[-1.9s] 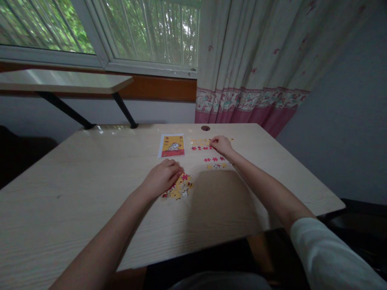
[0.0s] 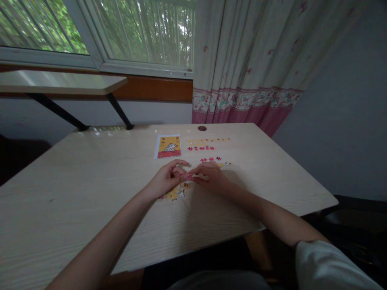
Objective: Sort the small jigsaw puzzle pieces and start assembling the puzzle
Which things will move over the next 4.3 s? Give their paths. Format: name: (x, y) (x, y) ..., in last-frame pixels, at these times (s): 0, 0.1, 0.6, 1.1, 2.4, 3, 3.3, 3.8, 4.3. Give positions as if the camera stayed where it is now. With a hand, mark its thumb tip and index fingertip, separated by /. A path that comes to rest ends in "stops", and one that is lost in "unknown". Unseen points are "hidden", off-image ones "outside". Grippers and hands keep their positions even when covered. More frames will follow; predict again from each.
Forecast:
red puzzle piece: (187, 176) (188, 176) (204, 155) (206, 155) (218, 147) stops
yellow and white puzzle piece: hidden hidden hidden hidden (165, 173) (185, 172) (187, 172) (210, 147) (213, 147)
left hand: (189, 177)/(189, 166) (189, 177)/(189, 166) (170, 170)/(172, 168) (163, 176)/(165, 179) (168, 173)/(165, 176) (183, 172)/(182, 173) (184, 172)/(184, 170) (179, 172)/(181, 173) (183, 181)/(183, 183)
right hand: (192, 179)/(190, 175) (191, 179)/(190, 175) (206, 158)/(205, 155) (208, 157)/(207, 154) (220, 150)/(218, 148) (190, 174)/(190, 173) (191, 173)/(191, 173) (214, 147)/(213, 148) (217, 148)/(216, 149)

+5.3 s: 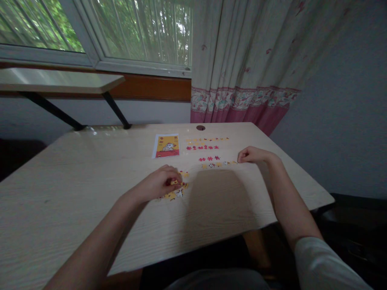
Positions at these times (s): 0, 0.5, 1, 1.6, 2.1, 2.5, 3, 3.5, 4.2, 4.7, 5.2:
white puzzle piece with black lines: hidden hidden (183, 178) (185, 178) (196, 159) (205, 149) (220, 147) (241, 158) (243, 161) stops
left hand: (181, 185)/(181, 187) (180, 188)/(182, 186) (182, 178)/(180, 181) (183, 179)/(180, 181) (170, 170)/(171, 169) (164, 168)/(163, 169) (164, 169)/(163, 171) (165, 169)/(163, 172) (165, 170)/(161, 174) (165, 170)/(163, 173) (170, 173)/(169, 175)
right hand: (239, 163)/(240, 164) (226, 158)/(226, 159) (192, 176)/(191, 176) (188, 178)/(187, 180) (201, 159)/(201, 161) (207, 151)/(208, 152) (225, 148)/(225, 149) (243, 159)/(245, 161) (246, 163)/(252, 165) (241, 164)/(241, 163) (234, 158)/(235, 159)

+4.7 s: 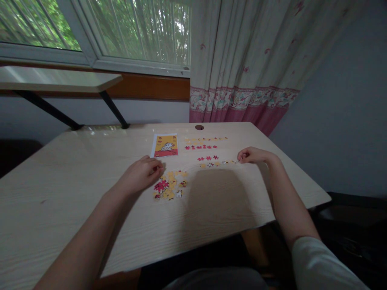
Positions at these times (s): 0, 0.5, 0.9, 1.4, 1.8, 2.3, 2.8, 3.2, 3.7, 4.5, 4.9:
yellow puzzle piece with dark red marks: (183, 183) (183, 183) (183, 183) (184, 182) (185, 181) (185, 172) (185, 170) (209, 145) (212, 142) (208, 143) (206, 142)
red puzzle piece: hidden hidden hidden hidden hidden hidden hidden (163, 183) (165, 182) (165, 179) (172, 175)
left hand: (163, 170)/(162, 172) (168, 173)/(167, 175) (183, 188)/(179, 180) (182, 185)/(181, 185) (183, 184)/(182, 185) (183, 173)/(181, 176) (179, 171)/(179, 173) (165, 182)/(163, 180) (166, 184)/(165, 182) (165, 181)/(166, 183) (174, 175)/(170, 178)
right hand: (239, 164)/(239, 162) (233, 158)/(234, 158) (195, 176)/(188, 174) (190, 183)/(184, 182) (187, 183)/(187, 183) (185, 178)/(185, 172) (188, 173)/(186, 167) (210, 151)/(208, 144) (213, 145)/(212, 142) (209, 143)/(209, 141) (197, 163)/(194, 163)

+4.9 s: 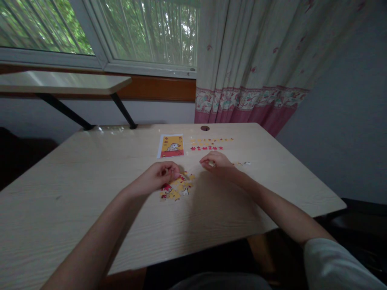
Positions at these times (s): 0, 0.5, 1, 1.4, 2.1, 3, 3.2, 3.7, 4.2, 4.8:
red puzzle piece: (179, 176) (185, 175) (190, 174) (190, 174) (208, 149) (222, 140) (225, 143) (229, 148) stops
left hand: (181, 175)/(177, 179) (183, 173)/(179, 176) (188, 175)/(184, 182) (187, 174)/(184, 179) (171, 167)/(170, 172) (174, 175)/(177, 174) (174, 175)/(177, 174) (172, 173)/(174, 173) (174, 175)/(177, 171) (175, 175)/(176, 176)
right hand: (203, 164)/(200, 164) (192, 179)/(193, 180) (195, 174)/(196, 176) (195, 174)/(196, 175) (213, 151)/(212, 151) (226, 141)/(225, 141) (228, 143)/(228, 144) (231, 148)/(231, 148) (226, 148)/(224, 148) (201, 171)/(200, 173)

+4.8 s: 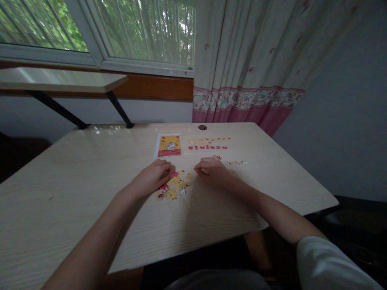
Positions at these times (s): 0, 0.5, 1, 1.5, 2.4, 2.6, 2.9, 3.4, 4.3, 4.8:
red puzzle piece: (175, 174) (184, 176) (187, 176) (194, 162) (223, 150) (227, 156) stops
red puzzle piece: (164, 188) (164, 188) (164, 188) (164, 188) (166, 185) (165, 185) (166, 182) (175, 177) (178, 178) (179, 177)
left hand: (172, 175)/(173, 175) (184, 178)/(183, 180) (186, 179)/(185, 181) (175, 176)/(174, 177) (166, 189)/(160, 187) (166, 189)/(161, 187) (168, 186)/(163, 185) (168, 177)/(169, 180) (175, 179)/(177, 176) (181, 179)/(177, 175)
right hand: (198, 170)/(197, 172) (190, 178)/(190, 176) (191, 177)/(191, 176) (201, 163)/(199, 163) (225, 150)/(225, 151) (231, 155)/(231, 155) (231, 157)/(230, 158) (229, 152)/(228, 155) (228, 154)/(227, 155) (196, 178)/(192, 177)

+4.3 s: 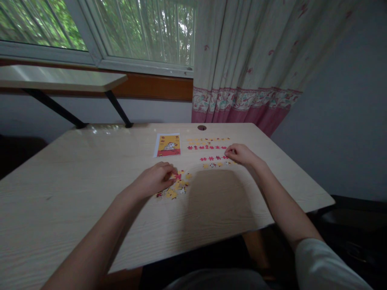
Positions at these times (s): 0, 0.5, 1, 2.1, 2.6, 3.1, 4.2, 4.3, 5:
red puzzle piece: (178, 177) (179, 177) (180, 176) (188, 174) (188, 174) (210, 148) (232, 147) stops
left hand: (175, 178)/(177, 176) (180, 179)/(177, 175) (180, 178)/(179, 175) (187, 177)/(183, 169) (187, 175)/(185, 169) (169, 169)/(168, 172) (162, 178)/(165, 178) (162, 178)/(165, 176) (161, 178)/(162, 177)
right hand: (228, 154)/(227, 155) (196, 177)/(191, 177) (192, 181)/(187, 179) (190, 179)/(189, 176) (191, 178)/(190, 175) (213, 151)/(212, 147) (232, 148)/(232, 147) stops

